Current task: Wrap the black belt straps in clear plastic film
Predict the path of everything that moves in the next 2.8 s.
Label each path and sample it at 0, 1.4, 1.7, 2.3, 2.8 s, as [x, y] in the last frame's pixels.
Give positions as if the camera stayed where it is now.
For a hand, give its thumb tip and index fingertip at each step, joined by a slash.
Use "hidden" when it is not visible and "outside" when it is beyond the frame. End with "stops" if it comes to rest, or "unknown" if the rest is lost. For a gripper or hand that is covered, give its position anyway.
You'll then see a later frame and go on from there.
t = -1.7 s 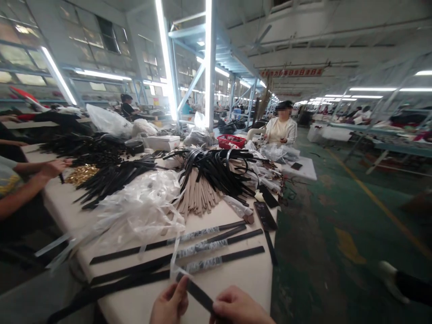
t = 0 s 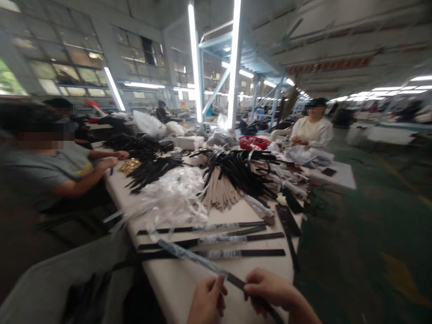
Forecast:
clear plastic sleeve: [189, 255] [188, 266] [196, 269] [194, 273] [214, 274]
left hand: [227, 282]/[227, 304] [239, 281]/[235, 278] [232, 281]/[232, 275] [233, 287]/[232, 277] [184, 272]/[182, 267]
right hand: [242, 294]/[244, 305] [246, 279]/[252, 294] [252, 282]/[256, 295] [252, 283]/[258, 295] [265, 283]/[268, 290]

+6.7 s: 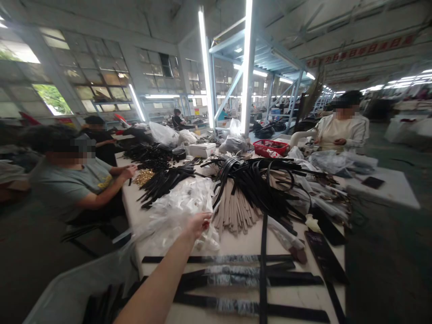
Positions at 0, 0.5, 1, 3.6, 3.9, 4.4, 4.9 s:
black belt strap: [260, 305] outside outside outside outside outside outside
clear plastic sleeve: [211, 216] [225, 262] [228, 291] outside [197, 317] outside [189, 321]
left hand: [214, 215]/[211, 216] [240, 282]/[238, 288] outside outside outside outside outside

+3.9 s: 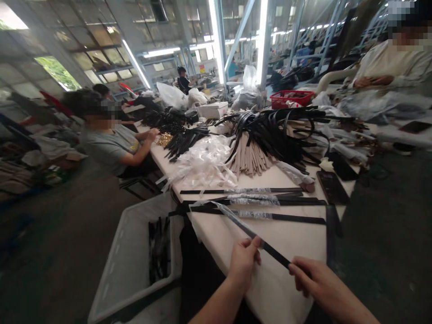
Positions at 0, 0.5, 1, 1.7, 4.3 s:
black belt strap: [280, 258] [274, 251] [268, 240] [254, 227] [256, 208]
clear plastic sleeve: [223, 210] [231, 217] [217, 211] [221, 211] [252, 208]
left hand: [263, 237]/[265, 250] [273, 241]/[275, 260] [265, 235]/[269, 253] [262, 229]/[261, 231] [233, 206]/[234, 190]
right hand: [285, 263]/[290, 278] [281, 253]/[285, 267] [280, 247]/[283, 259] [282, 241]/[284, 249] [293, 215]/[286, 208]

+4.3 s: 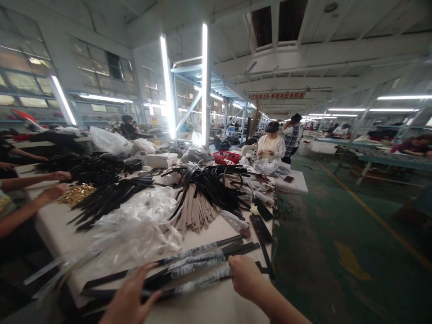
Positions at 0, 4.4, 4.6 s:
right hand: [237, 276]/[231, 270] [195, 168]/[198, 167] [200, 174]/[203, 173]

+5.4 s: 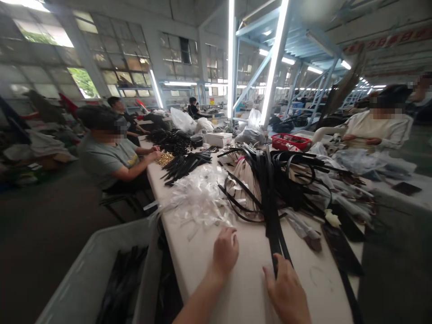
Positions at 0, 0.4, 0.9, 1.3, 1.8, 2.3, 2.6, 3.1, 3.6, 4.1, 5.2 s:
black belt strap: [273, 243] [276, 251] [268, 305] outside outside outside outside outside outside [261, 323] [249, 298]
black belt strap: [279, 229] [284, 237] [289, 243] stops
clear plastic sleeve: hidden [192, 220] [223, 248] [221, 248] [223, 249] [225, 250] [229, 253] [201, 255] [209, 261] [202, 265] [210, 265]
left hand: [233, 238]/[237, 232] [197, 234]/[199, 238] [229, 273]/[227, 276] [233, 263]/[232, 266] [233, 263]/[234, 267] [238, 266]/[239, 271] [237, 279]/[237, 281] [226, 296]/[229, 297] [241, 307]/[247, 319] [251, 315]/outside [274, 312]/[271, 309]
right hand: [270, 266]/[273, 255] [279, 283]/[278, 266] [259, 323]/[252, 318] [243, 309]/[237, 318] [244, 307]/[240, 321] [243, 305]/[238, 318] [245, 309]/[244, 323] outside outside outside [283, 321]/outside

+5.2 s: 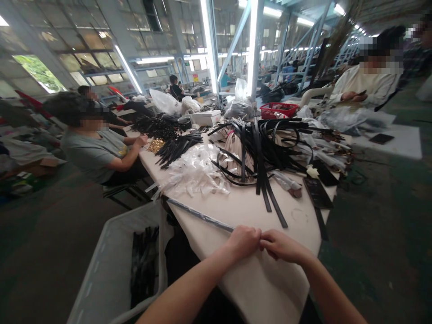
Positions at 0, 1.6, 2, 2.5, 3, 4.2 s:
black belt strap: [240, 234] [221, 225] [230, 196] [236, 213] [239, 215] [246, 220]
clear plastic sleeve: [206, 219] [253, 228] [263, 209] [251, 221] [258, 220] [248, 220]
left hand: [258, 239]/[256, 238] [159, 217]/[159, 223] [221, 211]/[220, 199] [270, 233]/[265, 228] [247, 221]/[252, 216] [224, 172]/[225, 170]
right hand: [264, 242]/[267, 252] [237, 225]/[237, 225] [287, 230]/[288, 232] [314, 244]/[320, 258] [311, 212]/[309, 216] [267, 233]/[262, 228]

